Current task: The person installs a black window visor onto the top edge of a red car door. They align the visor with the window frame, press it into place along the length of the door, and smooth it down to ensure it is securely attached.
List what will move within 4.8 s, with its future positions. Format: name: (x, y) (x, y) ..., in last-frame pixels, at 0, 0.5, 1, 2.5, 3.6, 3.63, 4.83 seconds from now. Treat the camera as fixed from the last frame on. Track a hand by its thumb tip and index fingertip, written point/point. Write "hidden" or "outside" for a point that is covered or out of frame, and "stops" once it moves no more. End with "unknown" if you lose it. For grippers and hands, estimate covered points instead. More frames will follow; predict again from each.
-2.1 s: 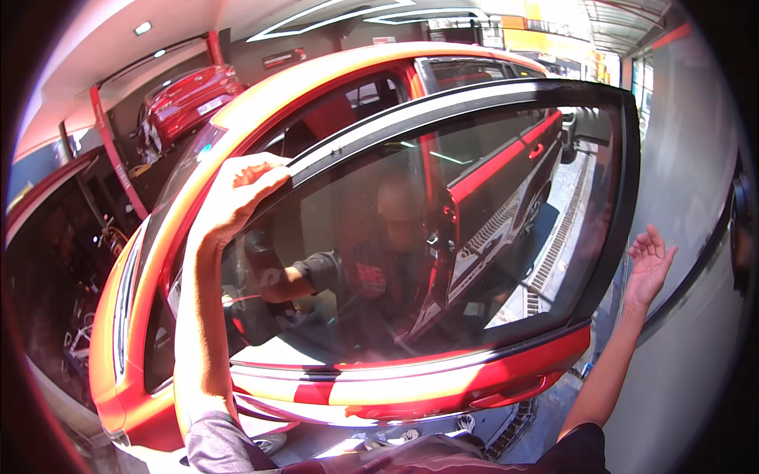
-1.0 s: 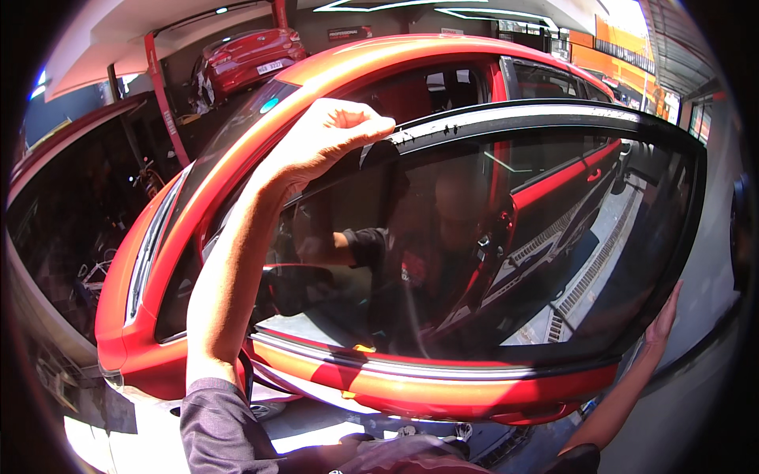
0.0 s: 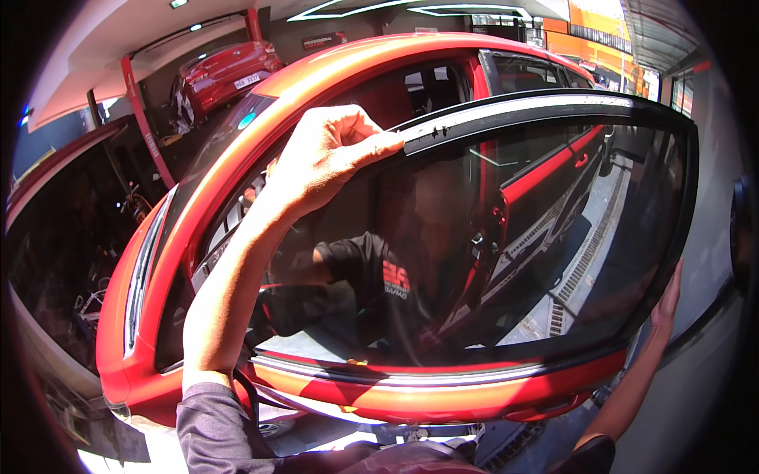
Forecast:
left hand: (396, 142)/(379, 149) (394, 148)/(392, 145) (395, 140)/(394, 145) (369, 148)/(373, 133) (372, 159)/(381, 131) (377, 155)/(384, 131) (384, 141)/(387, 129)

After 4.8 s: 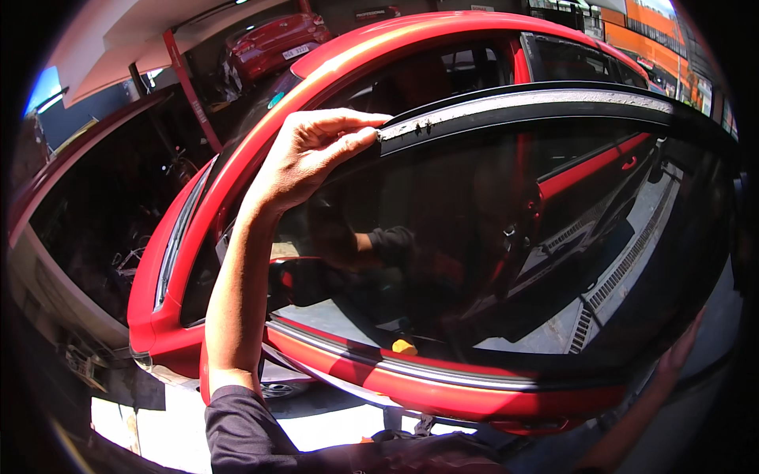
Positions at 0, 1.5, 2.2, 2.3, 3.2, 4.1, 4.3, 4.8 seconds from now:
white adhesive tape strip: (522, 98) (540, 98) (555, 95) (554, 97) (527, 100) (539, 98) stops
left hand: (373, 135)/(382, 121) (393, 194)/(395, 181) (370, 140)/(378, 118) (375, 138)/(380, 120) (395, 114)/(398, 125) (410, 119)/(402, 128) (398, 125)/(412, 118) (353, 71)/(366, 90)

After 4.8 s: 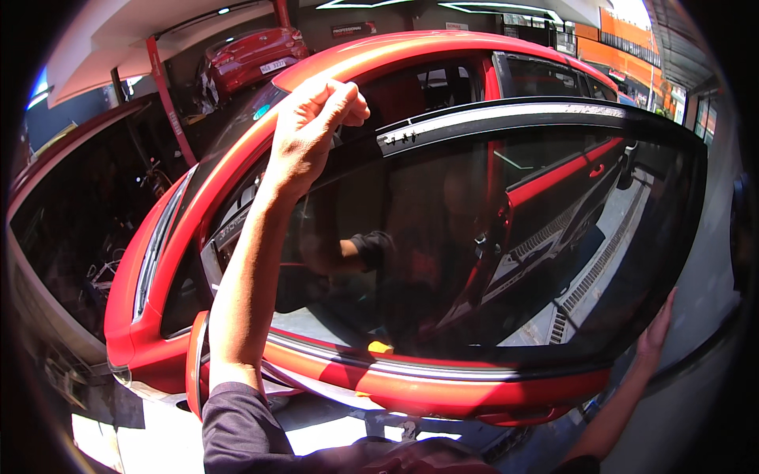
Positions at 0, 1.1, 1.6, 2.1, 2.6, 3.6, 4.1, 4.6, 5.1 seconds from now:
left hand: (352, 86)/(361, 103) (344, 313)/(368, 366) (369, 376)/(392, 442) (360, 387)/(360, 442) (365, 381)/(358, 432) (398, 369)/(403, 383) (395, 384)/(398, 396) (397, 400)/(398, 410) (402, 387)/(402, 397)
right hand: (676, 292)/(664, 280) (654, 299)/(655, 274) (435, 409)/(427, 385) (366, 401)/(363, 390) (374, 395)/(372, 381) (399, 135)/(426, 135) (423, 124)/(428, 119) (411, 132)/(414, 123) (420, 131)/(428, 124)

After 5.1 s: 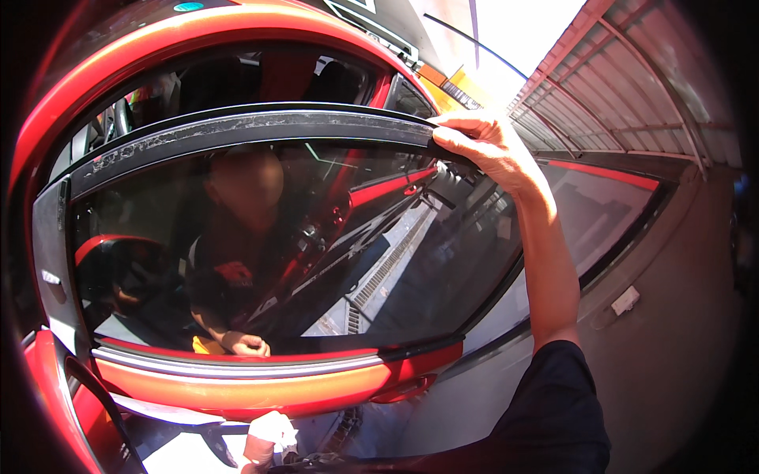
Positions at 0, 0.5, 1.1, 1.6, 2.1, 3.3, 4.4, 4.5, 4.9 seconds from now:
red car door: (275, 258) (275, 258) (275, 258) (275, 258) (275, 258) (275, 258) (315, 250) (314, 251) (305, 247)
left hand: (298, 390)/(298, 400) (284, 417)/(285, 425) (295, 431)/(298, 435) (303, 433)/(307, 436) (368, 309)/(372, 299) (428, 135)/(437, 130) (436, 137)/(446, 117) (421, 130)/(420, 116) (432, 120)/(410, 123)
right hand: (436, 136)/(427, 130) (438, 134)/(428, 132) (442, 134)/(431, 130) (452, 137)/(433, 116) (443, 139)/(451, 134) (460, 374)/(463, 368) (491, 296)/(480, 294) (493, 297)/(482, 296) (496, 298)/(486, 297)

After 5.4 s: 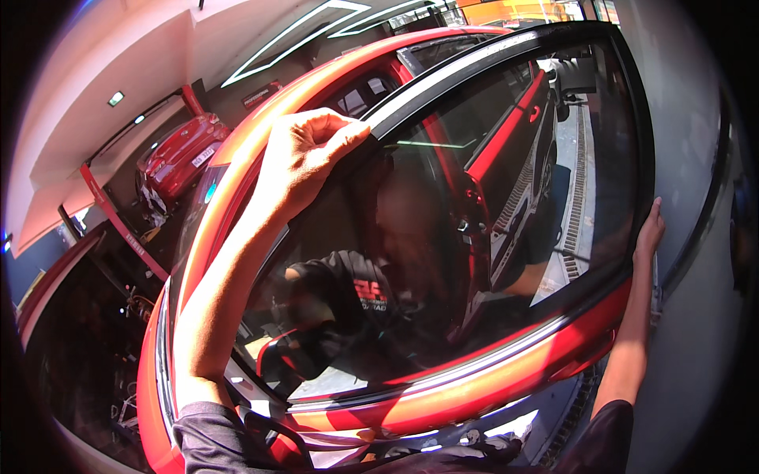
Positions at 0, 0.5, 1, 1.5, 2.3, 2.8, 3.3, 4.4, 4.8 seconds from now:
red car door: (451, 249) (449, 249) (448, 247) (452, 247) (453, 249) (448, 249) (450, 250) (445, 236) (442, 236)
left hand: (363, 131)/(359, 134) (368, 132)/(363, 131) (367, 126)/(361, 130) (377, 127)/(368, 124) (372, 129)/(376, 124) (373, 122)/(371, 129) (372, 128)/(376, 124) (360, 132)/(361, 123) (348, 122)/(364, 109)

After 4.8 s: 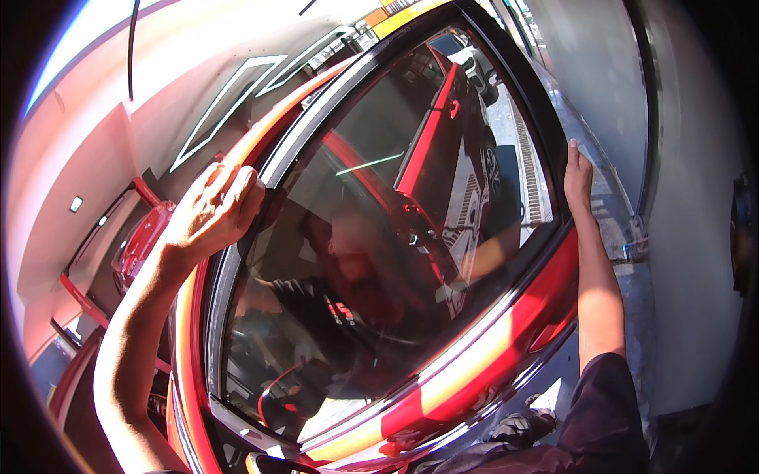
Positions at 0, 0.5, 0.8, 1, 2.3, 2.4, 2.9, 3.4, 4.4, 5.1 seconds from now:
white adhesive tape strip: (311, 116) (303, 131) (303, 131) (303, 131) (303, 121) (305, 120) (307, 119) (308, 122) (305, 124) (315, 124)
left hand: (246, 198)/(251, 184) (205, 157)/(202, 151) (412, 278)/(401, 270) (507, 265)/(503, 236) (243, 206)/(244, 198) (246, 204)/(243, 198) (242, 212)/(242, 205) (425, 296)/(419, 285) (237, 204)/(237, 197) (257, 194)/(260, 198)
right hand: (574, 139)/(567, 156) (573, 141)/(567, 156) (564, 145)/(559, 155) (571, 148)/(565, 153) (570, 158)/(569, 159) stops

